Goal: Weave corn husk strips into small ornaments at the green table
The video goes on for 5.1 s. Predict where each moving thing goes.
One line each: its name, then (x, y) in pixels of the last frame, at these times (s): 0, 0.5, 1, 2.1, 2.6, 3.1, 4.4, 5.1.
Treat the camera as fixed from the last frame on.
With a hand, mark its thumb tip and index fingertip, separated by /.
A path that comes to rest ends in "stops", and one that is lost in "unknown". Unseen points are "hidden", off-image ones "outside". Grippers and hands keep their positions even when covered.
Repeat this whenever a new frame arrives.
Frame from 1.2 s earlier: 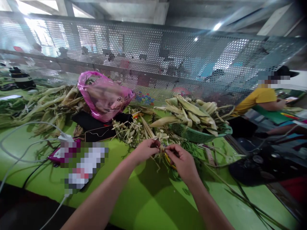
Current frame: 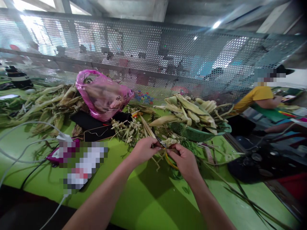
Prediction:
small woven corn husk ornament: (168, 143) (171, 140) (167, 143) (166, 138) (166, 141) (165, 141) (165, 142) (156, 135)
left hand: (161, 149)/(160, 150) (166, 146)/(163, 151) (160, 154)/(161, 152) (162, 147)/(160, 147) (162, 149)/(160, 148) (160, 152)/(161, 148) (165, 144)/(161, 146) (162, 139)/(157, 140)
right hand: (167, 149)/(167, 151) (168, 147)/(167, 148) (165, 149)/(165, 149) (163, 149)/(163, 146) (165, 151)/(166, 154) (164, 151)/(165, 154) (166, 149)/(165, 154) (173, 148)/(171, 149)

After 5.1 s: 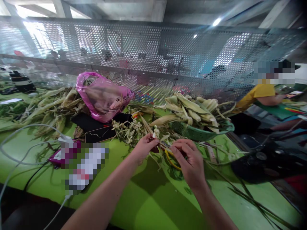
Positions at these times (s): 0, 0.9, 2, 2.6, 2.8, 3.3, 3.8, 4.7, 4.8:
small woven corn husk ornament: (156, 135) (156, 136) (152, 134) (149, 131) (150, 132) (152, 132) (152, 132) (148, 129) (149, 129)
left hand: (162, 139)/(157, 140) (163, 140)/(159, 138) (161, 139)/(157, 136) (157, 137)/(154, 135) (157, 137)/(154, 136) (156, 139)/(154, 136) (156, 139)/(153, 137) (155, 135)/(149, 136) (156, 135)/(150, 136)
right hand: (173, 148)/(172, 149) (165, 152)/(163, 153) (162, 153)/(160, 153) (159, 154)/(157, 151) (158, 154)/(156, 154) (157, 155)/(157, 156) (158, 155)/(157, 158) (168, 147)/(168, 150) (173, 145)/(172, 144)

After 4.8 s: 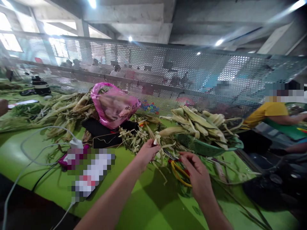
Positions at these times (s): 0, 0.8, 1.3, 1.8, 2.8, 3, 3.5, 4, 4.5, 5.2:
small woven corn husk ornament: (157, 140) (166, 144) (162, 144) (160, 145) (163, 146) (166, 147) (173, 151) (175, 153) (174, 155) (164, 149)
left hand: (164, 147)/(158, 146) (173, 153)/(167, 153) (170, 149)/(167, 147) (169, 150)/(165, 149) (171, 156)/(168, 150) (171, 158)/(169, 151) (172, 160)/(171, 162) (170, 162)/(171, 164) (169, 161)/(168, 163) (169, 154)/(168, 159)
right hand: (181, 158)/(180, 157) (174, 162)/(172, 160) (172, 163)/(171, 163) (169, 166)/(168, 167) (176, 162)/(179, 162) (172, 162)/(175, 155) (175, 162)/(175, 161) (175, 160)/(174, 161) (174, 162)/(174, 165) (175, 161)/(173, 155)

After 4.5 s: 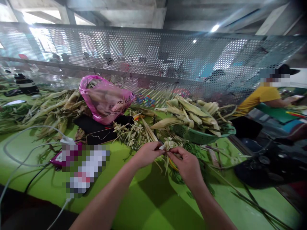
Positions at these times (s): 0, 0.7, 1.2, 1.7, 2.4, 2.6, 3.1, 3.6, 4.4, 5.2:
small woven corn husk ornament: (168, 145) (158, 140) (156, 139) (156, 138) (167, 150) (168, 149) (168, 149) (168, 145) (166, 145) (157, 138)
left hand: (163, 152)/(163, 154) (163, 145)/(163, 149) (162, 143)/(158, 149) (161, 143)/(160, 144) (170, 162)/(169, 149) (167, 161)/(164, 156) (170, 158)/(168, 153) (169, 150)/(166, 148) (167, 146)/(164, 147) (158, 136)/(155, 142)
right hand: (168, 152)/(169, 155) (169, 152)/(167, 146) (172, 150)/(170, 146) (167, 153)/(167, 157) (170, 150)/(170, 149) (172, 149)/(172, 149) (173, 148)/(173, 149) (174, 147)/(171, 145) (166, 153)/(165, 153) (166, 150)/(166, 153)

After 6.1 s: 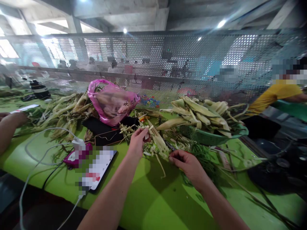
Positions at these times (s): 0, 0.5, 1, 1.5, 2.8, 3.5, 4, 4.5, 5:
small woven corn husk ornament: (146, 130) (138, 124) (121, 109) (139, 121) hidden hidden hidden hidden hidden
long pale corn husk: (157, 137) (157, 137) (157, 137) (157, 137) (153, 127) (164, 126) (161, 124) (153, 121) (176, 123)
narrow corn husk strip: hidden hidden hidden hidden hidden hidden hidden (162, 131) (156, 129)
left hand: (149, 129)/(147, 132) (138, 124)/(136, 127) (122, 109)/(121, 112) (140, 122)/(138, 119) (167, 141)/(163, 141) (164, 137)/(162, 142) (160, 134)/(159, 139) (155, 136)/(154, 137) (167, 145)/(166, 146)
right hand: (169, 158)/(170, 159) (167, 160)/(167, 161) (167, 166)/(170, 170) (172, 164)/(176, 168) (169, 142)/(169, 141) (170, 142)/(171, 146) (170, 142)/(170, 149) (172, 142)/(172, 142) (171, 141)/(173, 144)

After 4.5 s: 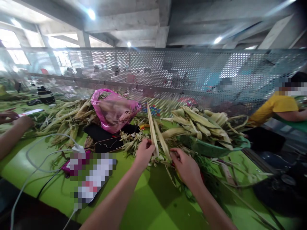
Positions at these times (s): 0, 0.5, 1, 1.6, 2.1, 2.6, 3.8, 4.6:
long pale corn husk: (153, 130) (175, 134) (172, 134) (171, 132) (172, 132) (173, 134) (157, 128) (185, 138)
narrow corn husk strip: (162, 141) (156, 138) stops
left hand: (155, 145)/(154, 146) (167, 155)/(166, 156) (166, 157)/(163, 155) (168, 152)/(165, 154) (167, 153)/(166, 155) (167, 153)/(166, 154) (159, 147)/(160, 149) (168, 151)/(173, 145)

